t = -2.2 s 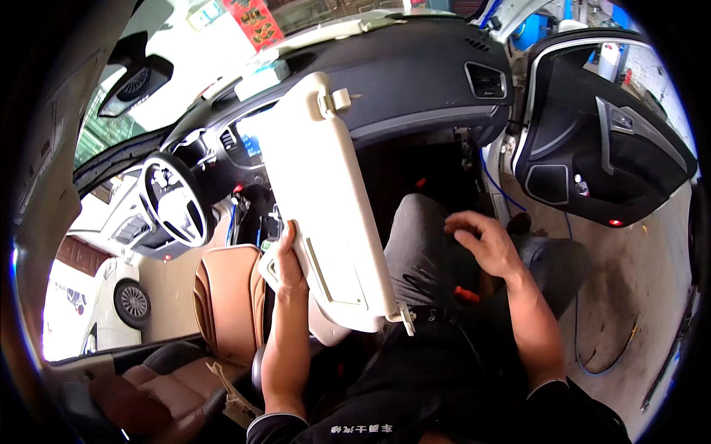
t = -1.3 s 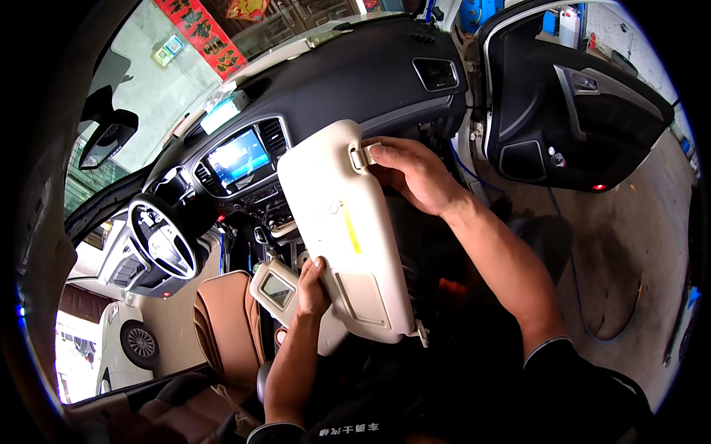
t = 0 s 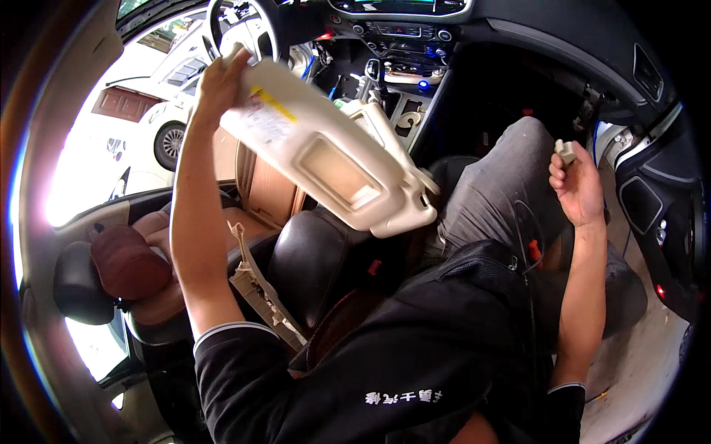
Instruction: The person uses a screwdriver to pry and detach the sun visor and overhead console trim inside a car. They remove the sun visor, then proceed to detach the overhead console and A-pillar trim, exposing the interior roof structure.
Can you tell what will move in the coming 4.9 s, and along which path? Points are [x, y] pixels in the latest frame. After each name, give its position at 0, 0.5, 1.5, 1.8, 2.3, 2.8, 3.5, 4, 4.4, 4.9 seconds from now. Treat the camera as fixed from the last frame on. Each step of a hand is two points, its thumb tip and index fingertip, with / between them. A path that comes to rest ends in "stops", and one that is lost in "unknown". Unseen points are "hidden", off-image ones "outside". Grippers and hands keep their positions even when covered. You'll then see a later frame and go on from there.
beige sun visor with yellow warning label: [320, 150] [274, 181] [286, 176] stops
small beige visor retaining clip: [565, 151] [519, 169] [398, 185] hidden hidden hidden hidden hidden hidden hidden
left hand: [260, 79]/[244, 57] [219, 158]/[217, 164] [399, 192]/[410, 184] [423, 257]/[434, 248] [460, 242]/[457, 230] unknown
right hand: [577, 143]/[561, 148] [527, 162]/[519, 160] [432, 145]/[433, 133] [420, 114]/[430, 119] [451, 31]/[454, 30] unknown

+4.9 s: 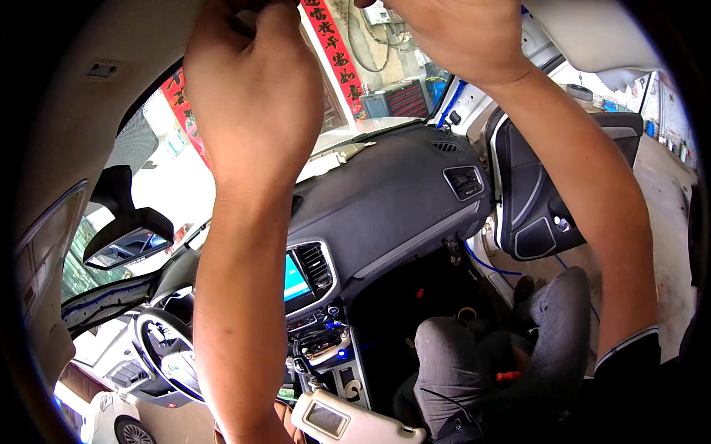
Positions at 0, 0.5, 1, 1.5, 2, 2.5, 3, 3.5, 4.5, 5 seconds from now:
small beige visor retaining clip: [246, 19] [252, 30] [239, 33] [273, 48] [365, 179] [418, 267] [429, 338] [442, 365] [501, 244] [530, 90]
beige fabric roof headliner: [100, 61] outside outside [146, 1] [92, 39] outside outside outside outside outside
left hand: [265, 6]/outside outside/[281, 5] outside/[271, 8] outside/[306, 31] outside [423, 266]/[429, 248] [423, 323]/[440, 327] [435, 352]/[448, 352] [438, 303]/[440, 307] [543, 60]/[546, 43]
right hand: outside outside outside outside outside [451, 263]/[468, 249] [511, 318]/[508, 310] [524, 250]/[529, 237] [603, 89]/[601, 62] [608, 87]/[605, 82]

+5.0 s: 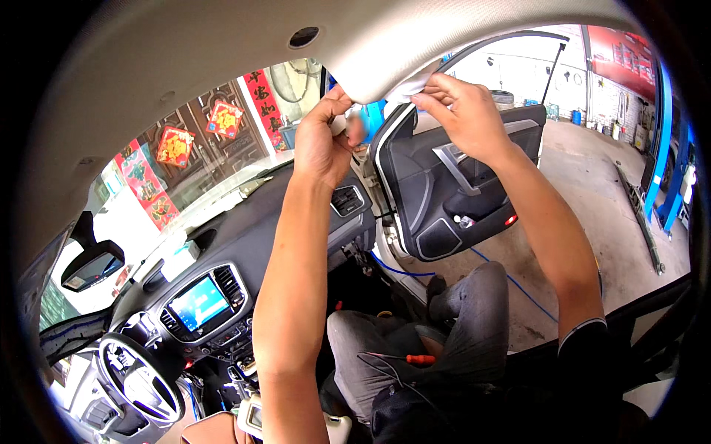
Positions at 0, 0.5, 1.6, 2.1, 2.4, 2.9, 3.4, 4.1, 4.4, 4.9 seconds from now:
small beige visor retaining clip: [338, 124] [335, 118] [315, 96] [342, 118] [333, 121] [329, 124] [328, 110] [334, 95] hidden hidden
beige fabric roof headliner: [222, 44] [203, 49] [158, 107] [270, 68] [258, 9] outside outside [272, 2] outside outside
left hand: [343, 98]/[358, 80] [345, 96]/[356, 80] [310, 79]/[334, 85] [332, 109]/[342, 90] [325, 110]/[336, 91] [319, 103]/[334, 92] [323, 68]/[331, 76] [346, 59]/[328, 84] [337, 63]/[324, 81] [327, 69]/[310, 87]
right hand: [414, 96]/[420, 91] [390, 74]/[412, 64] unknown

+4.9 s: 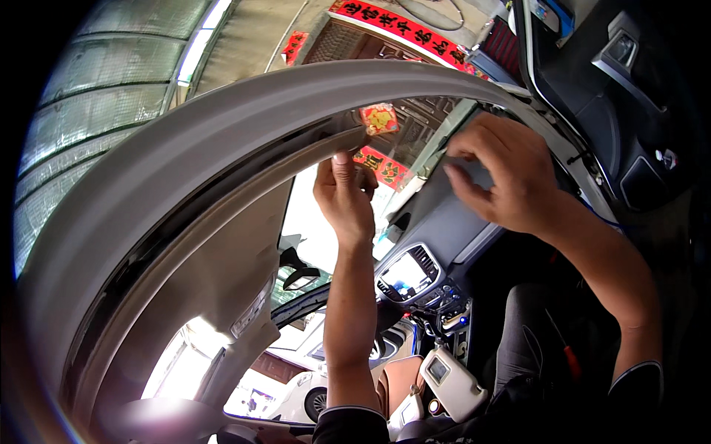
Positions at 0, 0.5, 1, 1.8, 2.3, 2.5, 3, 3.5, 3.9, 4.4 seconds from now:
beige fabric roof headliner: [206, 272] outside outside outside outside outside outside [241, 75] [253, 93] outside
left hand: [328, 152]/[355, 141] [418, 212]/[407, 183] [538, 264]/[538, 251] [550, 272]/[552, 267] [554, 268]/[555, 265] [556, 269]/[557, 266] [561, 267]/[563, 264] [564, 262]/[565, 259] [562, 265]/[563, 263] [567, 269]/[568, 268]
right hand: [455, 169]/[461, 154] [542, 200]/[544, 181] [658, 286]/[674, 281] [653, 259]/[666, 262] [658, 239]/[670, 241] [645, 248]/[661, 241] [289, 303]/[274, 313] [208, 310]/[202, 316] [223, 319]/[214, 325] [234, 191]/[220, 204]

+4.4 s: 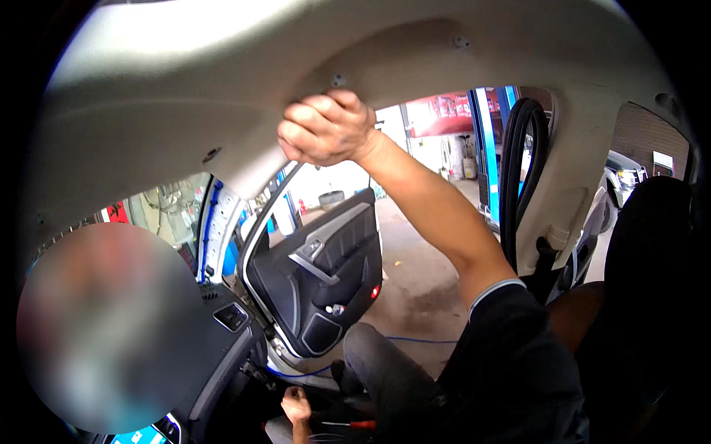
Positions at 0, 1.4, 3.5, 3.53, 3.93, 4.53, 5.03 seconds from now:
beige fabric roof headliner: [244, 89] [94, 143] [159, 128] [159, 126] [130, 111] [111, 100] [94, 87]
left hand: [298, 391]/[298, 392] [279, 192]/[269, 195] [219, 210]/[213, 207] [219, 209]/[214, 207] [224, 204]/[216, 203] [226, 206]/[219, 204] [228, 214]/[226, 206]

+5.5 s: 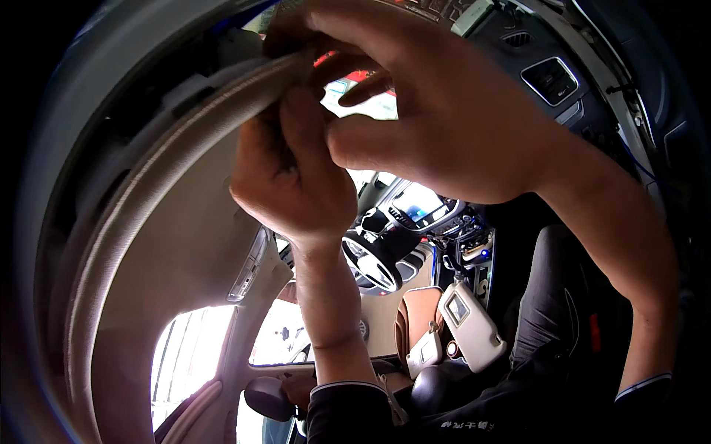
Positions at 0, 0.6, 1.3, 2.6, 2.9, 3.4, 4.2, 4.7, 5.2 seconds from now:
small beige visor retaining clip: hidden hidden hidden [302, 186] [339, 201] hidden hidden hidden hidden
beige fabric roof headliner: [178, 239] [178, 209] [206, 198] [177, 150] [239, 131] [249, 123] [190, 145] [156, 152] [170, 129]
left hand: [292, 92]/[299, 65] [260, 76]/[277, 54] [287, 104]/[295, 80] [358, 98]/[281, 7] [376, 139]/[292, 57] [387, 137]/[298, 50] outside outside outside
right hand: [333, 125]/[304, 47] [314, 129]/[287, 57] [337, 134]/[305, 43] [262, 174]/[226, 10] [311, 176]/[322, 167] unknown

